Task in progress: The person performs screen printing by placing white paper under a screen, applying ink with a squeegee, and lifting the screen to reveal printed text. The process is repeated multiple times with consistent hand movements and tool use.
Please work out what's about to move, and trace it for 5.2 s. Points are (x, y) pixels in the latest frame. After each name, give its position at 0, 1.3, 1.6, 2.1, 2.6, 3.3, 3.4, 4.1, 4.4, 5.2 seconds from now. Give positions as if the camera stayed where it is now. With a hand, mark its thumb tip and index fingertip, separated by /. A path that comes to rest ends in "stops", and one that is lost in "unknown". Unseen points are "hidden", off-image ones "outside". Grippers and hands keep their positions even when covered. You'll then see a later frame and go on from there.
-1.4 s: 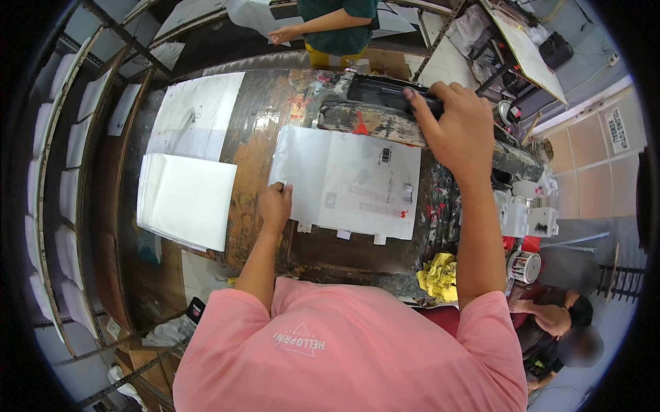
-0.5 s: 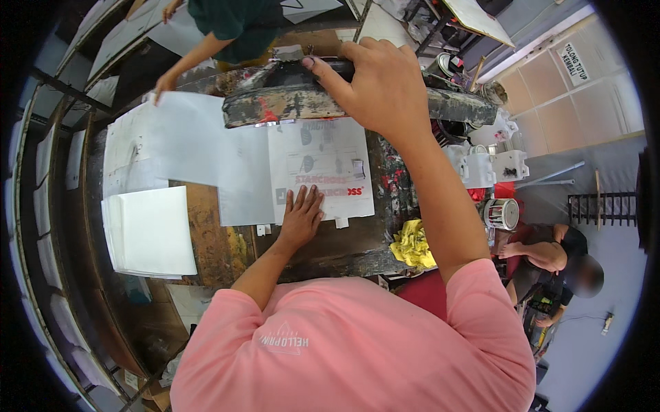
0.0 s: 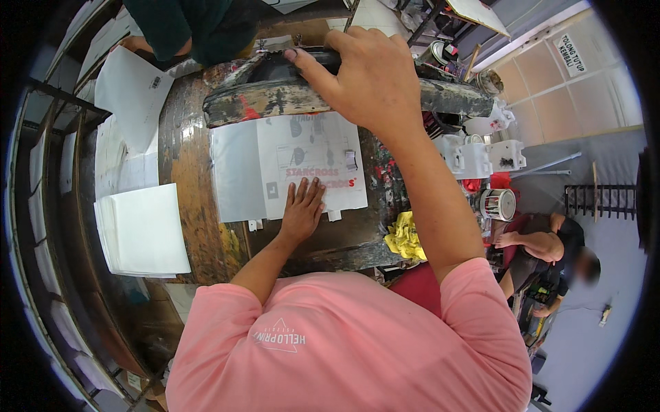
ink-stained screen printing frame: (335, 88) (330, 135) (331, 133) (347, 117) (327, 71) (331, 83) (310, 85) (328, 100) (310, 82) (321, 74)
small black squeegee: hidden (323, 160) (323, 114) (333, 134) hidden hidden hidden hidden hidden hidden
translucent white sheet: (286, 168) (240, 171) (240, 171) (240, 171) (286, 166) (210, 163) (61, 131) stops
left hand: (322, 205)/(322, 185) (256, 213)/(284, 221) (259, 209)/(278, 219) (222, 208)/(257, 178) (235, 206)/(220, 202) (142, 189)/(139, 190) (135, 192)/(120, 191) (193, 269)/(183, 265) (164, 239)/(151, 238) (119, 223)/(111, 217)
right hand: (296, 62)/(337, 52) (325, 168)/(319, 152) (326, 123)/(319, 112) (310, 138)/(338, 121) (304, 37)/(340, 35) (303, 62)/(342, 58) (308, 67)/(343, 59) (335, 77)/(358, 65) (363, 71)/(376, 60) (414, 80)/(418, 65)

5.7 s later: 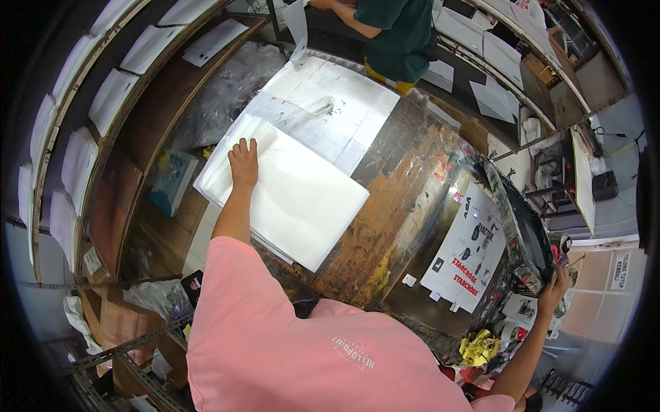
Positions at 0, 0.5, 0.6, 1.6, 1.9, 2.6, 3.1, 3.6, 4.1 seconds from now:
ink-stained screen printing frame: (521, 229) (522, 229) (520, 228) (523, 232) (530, 239) (566, 257) (554, 259) stops
bundle of white sheets: (286, 193) (283, 192) (283, 191) (286, 190) (282, 188) (417, 225) (437, 243) (430, 240) (445, 249)
left hand: (250, 156)/(250, 141) (250, 152)/(250, 146) (251, 152)/(250, 146) (249, 157)/(251, 151) (224, 158)/(224, 144) (437, 213)/(435, 172) (411, 210)/(412, 192) (405, 204)/(405, 189) (451, 223)/(455, 206)
right hand: (554, 273)/(556, 267) (551, 274)/(551, 270) (550, 274)/(551, 270) (548, 265)/(550, 264) (553, 250)/(554, 251) (568, 234)/(564, 226) (566, 240)/(565, 241) (558, 248)/(558, 249) (560, 248)/(560, 250)

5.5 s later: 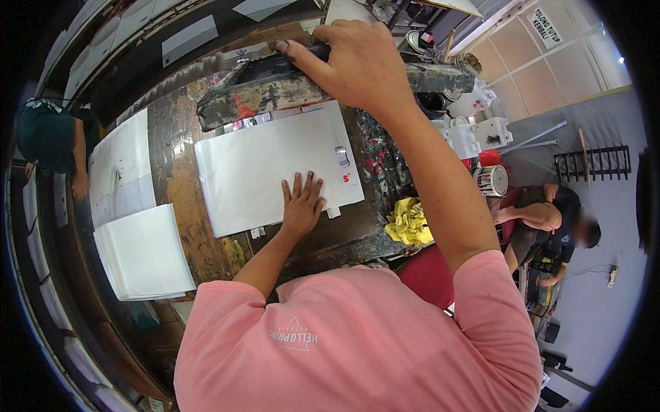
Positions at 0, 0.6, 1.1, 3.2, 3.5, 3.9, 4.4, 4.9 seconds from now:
ink-stained screen printing frame: (325, 82) (307, 82) (322, 125) (319, 137) (321, 131) (331, 103) (306, 76) (314, 89)
small black squeegee: hidden hidden (331, 163) (299, 115) (324, 178) (318, 100) hidden hidden
bundle of white sheets: (272, 173) (272, 173) (230, 184) stops
translucent white sheet: hidden hidden hidden hidden hidden (272, 189) (267, 175) (258, 179)
left hand: (323, 200)/(319, 180) (331, 228)/(315, 208) (250, 217)/(287, 199) (267, 221)/(291, 226) (264, 220)/(292, 218) (267, 183)/(262, 157) (278, 231)/(237, 219) (220, 205)/(192, 203)
right hand: (286, 55)/(307, 37) (290, 47)/(318, 34) (337, 173)/(330, 148) (305, 123)/(298, 114) (327, 186)/(322, 170) (293, 105)/(327, 90) (287, 51)/(316, 39) (288, 76)/(324, 58)

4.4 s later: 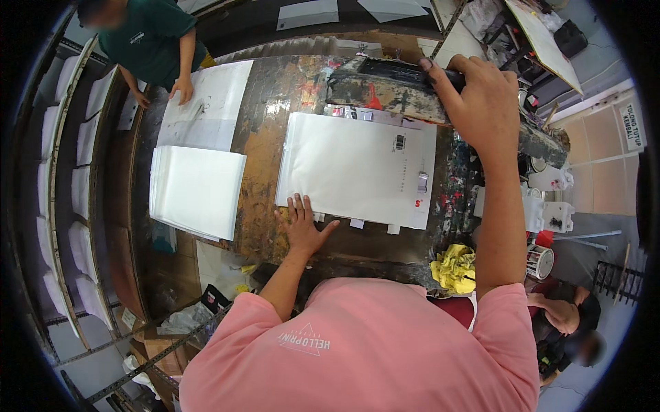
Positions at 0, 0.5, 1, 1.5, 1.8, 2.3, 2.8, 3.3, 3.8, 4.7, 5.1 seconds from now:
ink-stained screen printing frame: (433, 98) (435, 112) (448, 114) (451, 108) (446, 118) (444, 122) (445, 113) (447, 115) (417, 155) (425, 133) (436, 143)
small black squeegee: hidden hidden hidden hidden hidden hidden hidden hidden (413, 184) (440, 129) (427, 141)
bundle of white sheets: (351, 168) (351, 168) (371, 172) (354, 169) (351, 167) (353, 165) (355, 170) (353, 167) (308, 170) (351, 176) (330, 167)
translucent white sheet: (351, 168) (344, 169) (136, 142) stops
left hand: (337, 222)/(303, 195) (297, 176)/(270, 163) (385, 212)/(382, 188) (404, 215)/(395, 190) (398, 207)/(395, 191) (402, 197)/(397, 185) (385, 217)/(382, 195) (390, 212)/(387, 189) (338, 211)/(351, 199) (368, 244)/(360, 208) (355, 224)/(355, 178)
right hand: (426, 69)/(450, 68) (420, 92)/(451, 87) (416, 81)/(444, 78) (427, 59)/(454, 72) (417, 86)/(445, 81) (416, 96)/(444, 87) (423, 77)/(449, 78) (428, 78)/(456, 83) (403, 194)/(417, 170) (419, 125)/(447, 120) (405, 142)/(437, 119)

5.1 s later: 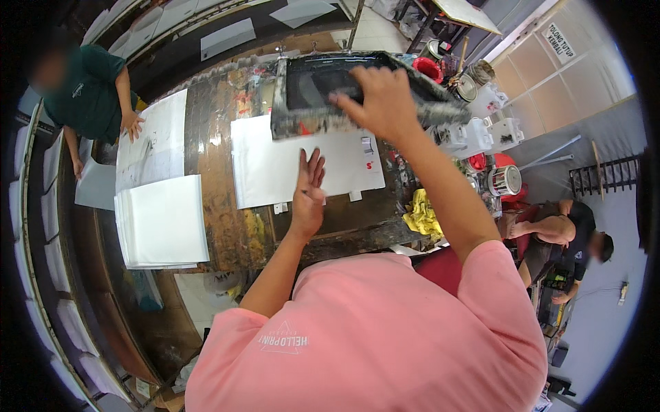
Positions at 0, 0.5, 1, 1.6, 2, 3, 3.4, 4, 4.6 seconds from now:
ink-stained screen printing frame: (361, 95) (349, 125) (348, 126) (352, 89) (343, 68) (358, 75) (360, 68) (357, 118) (347, 129)
small black squeegee: (353, 96) (355, 176) (333, 110) (356, 92) (350, 58) (347, 63) (340, 53) (352, 157) (333, 120)
bundle of white sheets: (294, 165) (294, 165) (294, 165) (294, 165) (294, 165) (328, 151) (310, 158) (274, 142) (274, 142)
translucent white sheet: hidden hidden hidden (296, 159) (299, 160) (84, 171) stops
left hand: (313, 185)/(303, 156) (281, 193)/(307, 209) (282, 198)/(303, 214) (301, 173)/(294, 166) (252, 199)/(244, 197) (343, 191)/(340, 170) (342, 193)/(336, 173) (266, 190)/(306, 191) (281, 197)/(300, 217)
right hand: (334, 101)/(357, 76) (355, 191)/(348, 176) (336, 118)/(331, 108) (339, 96)/(363, 86) (331, 58)/(356, 49) (326, 65)/(353, 55) (321, 55)/(348, 45) (355, 165)/(353, 148) (336, 125)/(331, 113)

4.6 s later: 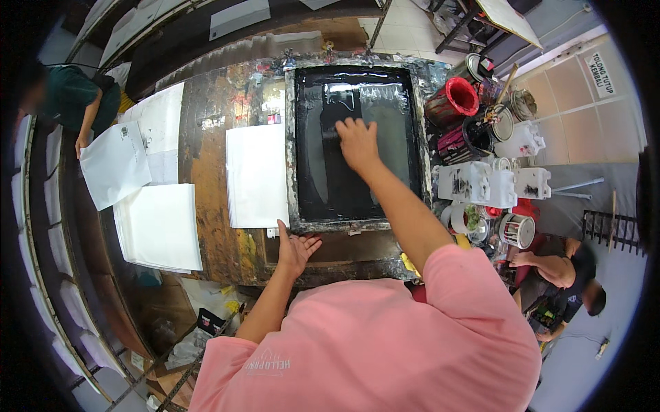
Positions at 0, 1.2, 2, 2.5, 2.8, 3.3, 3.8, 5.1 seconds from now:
ink-stained screen printing frame: (356, 146) (347, 112) (366, 129) (371, 122) (374, 114) (373, 123) (371, 121) (355, 145)
small black squeegee: (341, 134) (361, 100) (359, 119) (348, 100) (338, 85) (350, 96) (345, 85) (344, 154)
bundle of white sheets: (257, 176) (257, 176) (257, 176) (317, 184) (318, 181) (304, 180) (302, 177) (258, 177)
translucent white sheet: hidden (288, 182) (241, 194) (220, 187) stops
left hand: (276, 219)/(297, 231) (296, 229)/(260, 210) (193, 209)/(188, 197) (367, 208)/(357, 199) (358, 200)/(351, 196) (361, 199)/(352, 189) (339, 216)/(331, 192) (274, 218)/(300, 226)
right hand: (344, 140)/(340, 126) (331, 103)/(370, 85) (330, 120)/(369, 107) (318, 105)/(365, 90) (308, 92)/(354, 71) (319, 107)/(361, 85) (317, 92)/(364, 76) (348, 159)/(341, 146)

